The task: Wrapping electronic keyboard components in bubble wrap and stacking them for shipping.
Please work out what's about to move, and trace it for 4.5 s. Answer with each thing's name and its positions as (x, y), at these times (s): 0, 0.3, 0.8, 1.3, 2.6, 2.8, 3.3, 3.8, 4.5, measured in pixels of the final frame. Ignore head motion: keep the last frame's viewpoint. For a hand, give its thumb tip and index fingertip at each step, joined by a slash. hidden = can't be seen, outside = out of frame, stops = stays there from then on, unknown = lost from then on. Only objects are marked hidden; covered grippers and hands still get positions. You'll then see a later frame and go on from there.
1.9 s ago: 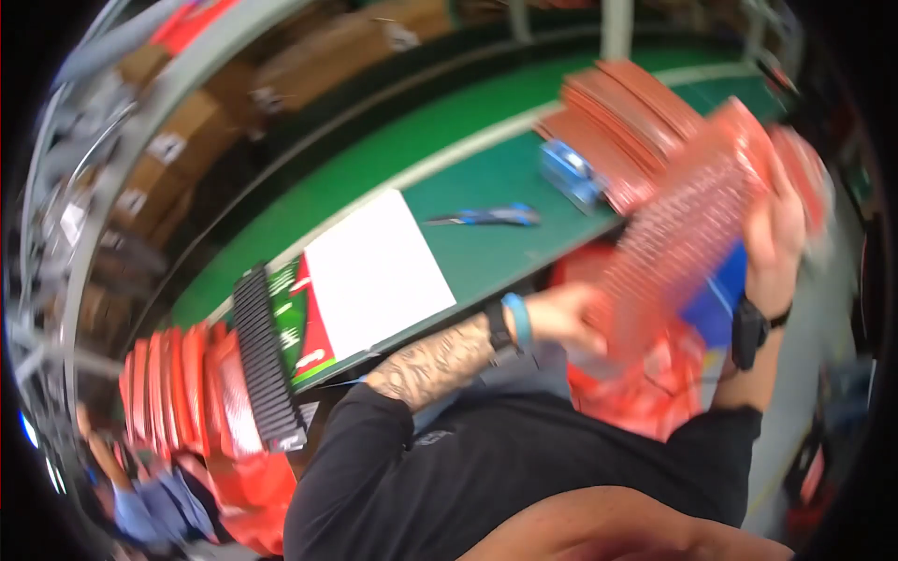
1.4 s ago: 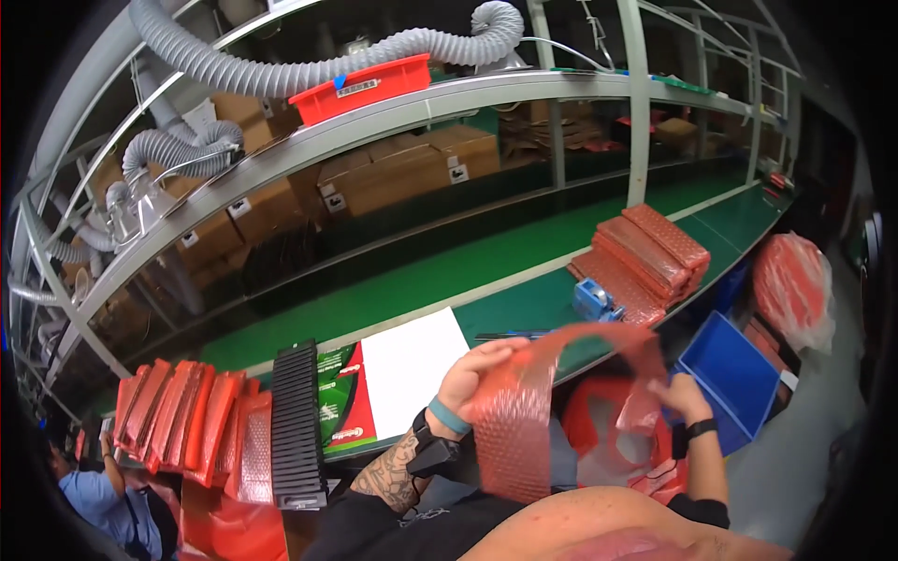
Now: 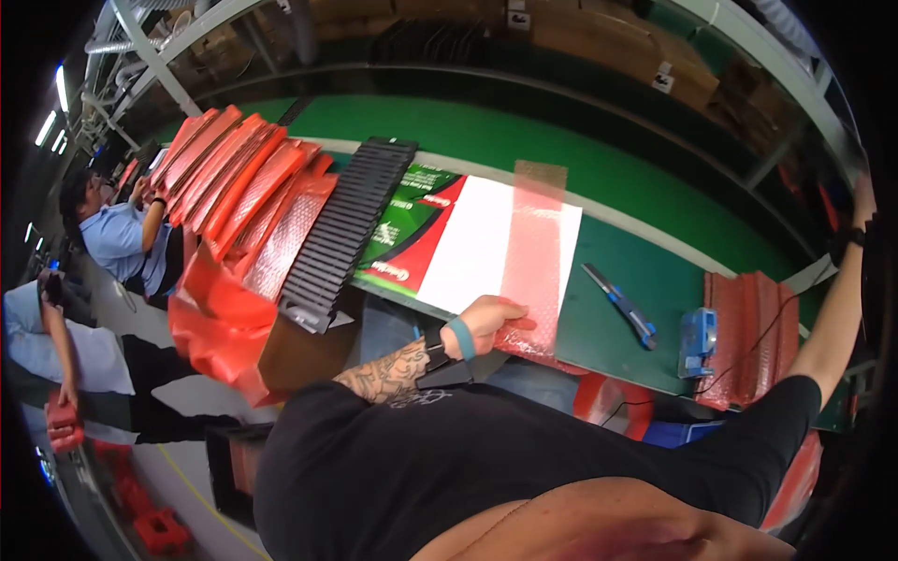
red bubble wrap strip: (535, 259) (514, 265) (493, 287) (488, 287) (485, 281) (491, 275) (519, 208) (555, 230) (486, 249)
black keyboard circuit board: (775, 159) (691, 179) (515, 231) (486, 231) (495, 249) (500, 246) (557, 152) (521, 196) (484, 242)
left hand: (524, 306)/(530, 311) (502, 302)/(510, 307) (482, 311)/(497, 317) (481, 313)/(493, 307) (478, 304)/(488, 315) (482, 302)/(491, 313) (504, 264)/(510, 243) (574, 254)/(594, 240) (467, 271)/(500, 270)

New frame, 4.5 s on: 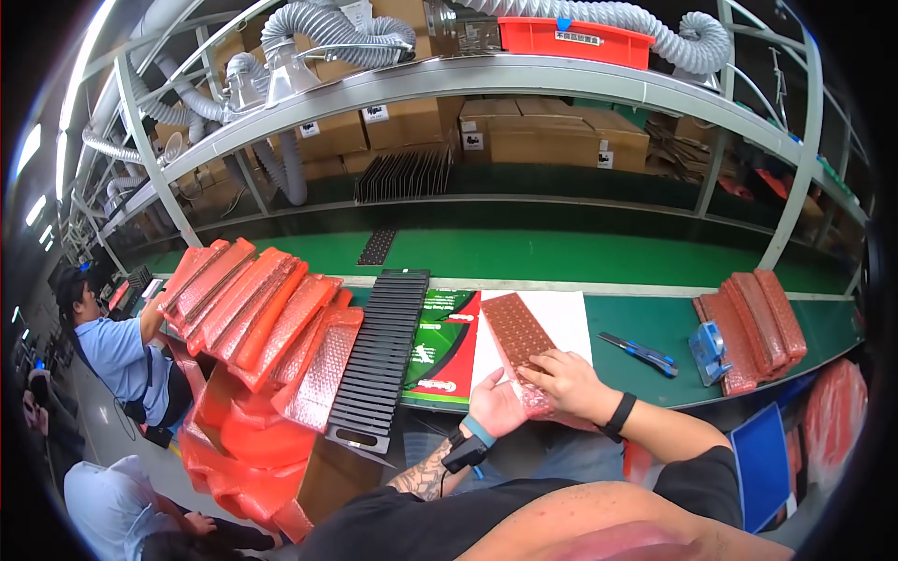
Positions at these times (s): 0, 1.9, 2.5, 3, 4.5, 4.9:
red bubble wrap strip: (523, 344) (523, 355) (519, 357) (509, 365) (531, 392) (528, 386)
black keyboard circuit board: (376, 247) (376, 247) (440, 233) (520, 307) (482, 350) (476, 344)
left hand: (510, 367)/(538, 358) (513, 377)/(520, 374) (517, 385)/(522, 383) (498, 378)/(512, 372) (517, 380)/(516, 367) (515, 393)/(512, 374)
right hand: (541, 387)/(524, 369) (441, 244)/(460, 254) (461, 227)/(466, 230) (546, 330)/(550, 318) (536, 347)/(539, 332) (519, 275)/(511, 267)

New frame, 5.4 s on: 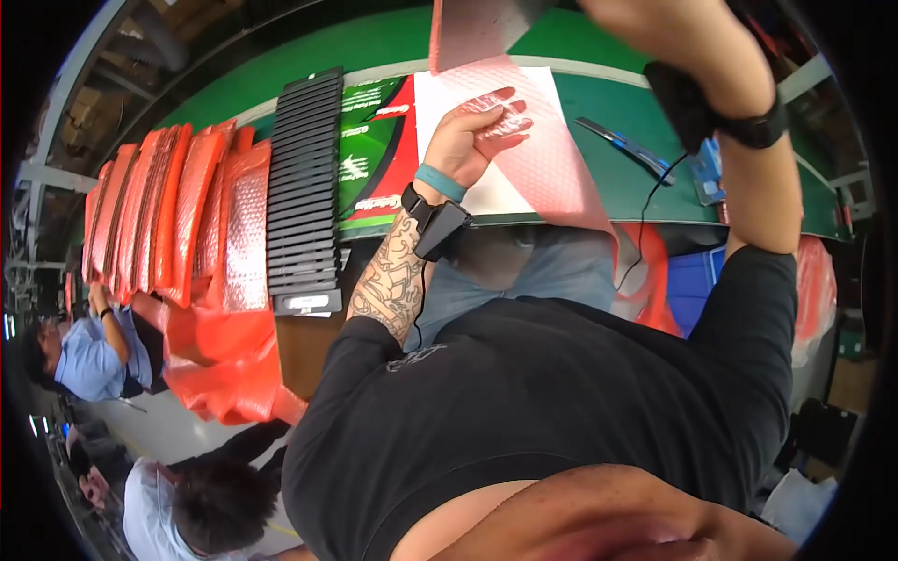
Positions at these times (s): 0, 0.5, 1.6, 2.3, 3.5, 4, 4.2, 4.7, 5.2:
red bubble wrap strip: (519, 133) (494, 135) (481, 149) (481, 146) (481, 150) (477, 150) (482, 163) (478, 160) (488, 213)
black keyboard circuit board: (484, 25) (493, 127) (478, 140) (476, 137) (477, 145) (473, 144) (479, 155) (475, 153) hidden
black keyboard circuit board: hidden hidden hidden hidden hidden hidden hidden (469, 88) (472, 140)
left hand: (488, 116)/(495, 98) (477, 143)/(503, 133) (481, 173)/(488, 165) (487, 173)/(509, 174) (476, 179)/(487, 176) (470, 177)/(486, 176) (467, 178)/(490, 177) (453, 174)/(483, 169) (458, 174)/(484, 166)
right hand: outside (531, 168)/(510, 153) (512, 169)/(500, 175) (522, 188)/(508, 185) unknown

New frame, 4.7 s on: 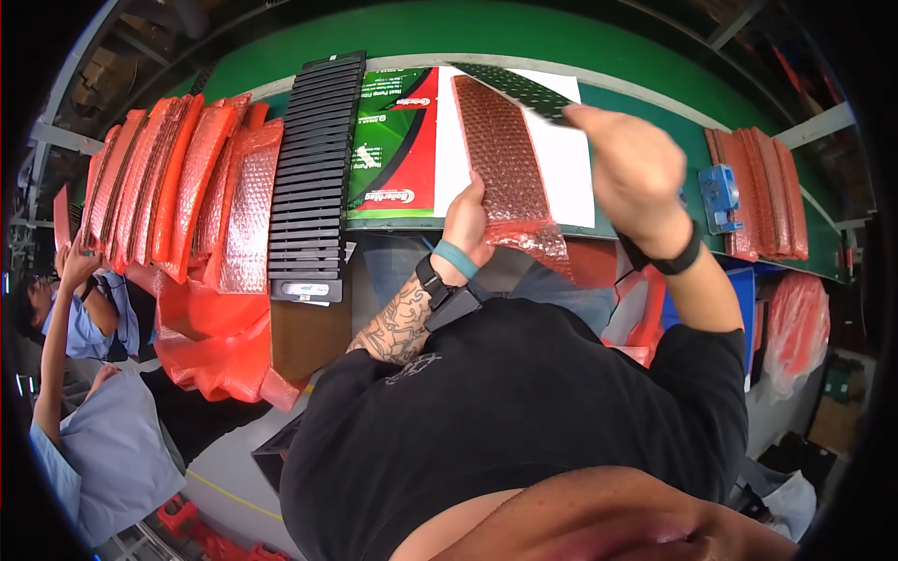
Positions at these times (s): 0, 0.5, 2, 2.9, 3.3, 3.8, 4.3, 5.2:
red bubble wrap strip: (502, 161) (506, 216) (514, 139) (516, 154) (518, 148) (518, 147) (502, 159) (500, 143)
black keyboard circuit board: (516, 90) (500, 141) (514, 136) (513, 144) (516, 141) (514, 138) (500, 153) (499, 140)
black keyboard circuit board: hidden (228, 59) (228, 59) (228, 59) (228, 59) (228, 59) (228, 59) (408, 18)
left hand: (475, 172)/(506, 171) (481, 173)/(508, 168) (504, 152)/(544, 153) (509, 167)/(524, 165) (515, 167)/(535, 172) (532, 174)/(545, 171) (519, 188)/(523, 172) (522, 194)/(521, 174)
right hand: (616, 135)/(584, 112) (539, 216)/(519, 193) (541, 199)/(528, 166) (540, 178)/(531, 174) (554, 197)/(544, 183) (561, 201)/(558, 191) (431, 82)/(419, 67) (449, 29)/(473, 20)

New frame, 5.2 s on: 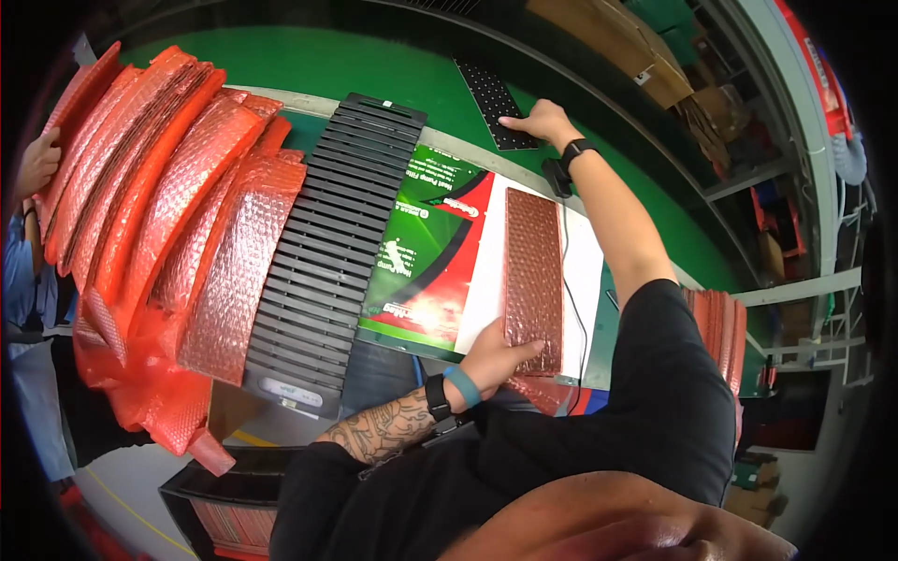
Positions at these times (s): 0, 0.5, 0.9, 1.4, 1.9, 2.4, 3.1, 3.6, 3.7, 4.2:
red bubble wrap strip: (533, 283) (531, 287) (509, 288) (513, 319) (518, 311) (668, 302) (554, 295) (534, 291) stops
black keyboard circuit board: (494, 104) (595, 161) (591, 332) (575, 336) (576, 333) (739, 455) (612, 375) (583, 342) stops
left hand: (542, 344)/(541, 319) (518, 309)/(521, 301) (501, 309)/(523, 302) (504, 314)/(525, 303) (540, 339)/(535, 308) (576, 290)/(575, 248) (532, 303)/(570, 310) (532, 311)/(544, 311) (534, 313)/(541, 311) (530, 322)/(525, 309)
right hand: (505, 120)/(528, 119) (585, 146)/(579, 142) (553, 311)/(564, 284) (542, 323)/(563, 292) (559, 243)/(567, 201) (759, 352)/(782, 335) (576, 349)/(576, 333) (562, 325)/(549, 316) (557, 322)/(537, 319) (547, 335)/(533, 323)

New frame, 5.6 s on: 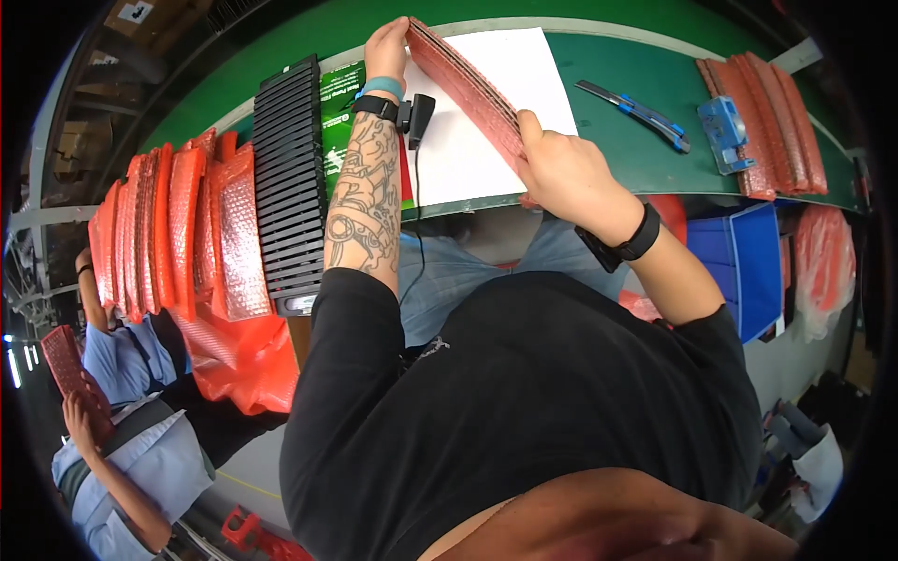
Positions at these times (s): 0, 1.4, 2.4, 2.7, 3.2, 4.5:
red bubble wrap strip: (467, 95) (491, 110) (479, 90) (483, 97) (494, 81) (487, 144)
left hand: (396, 18)/(402, 20) (407, 41)/(406, 38) (395, 33)/(394, 27) (401, 28)/(406, 24) (415, 39)/(402, 41) (514, 206)/(492, 196)
right hand: (527, 156)/(531, 129) (538, 157)/(562, 158) (549, 141)/(570, 152) (541, 146)/(562, 160) (554, 132)/(562, 146) (515, 201)/(494, 194)

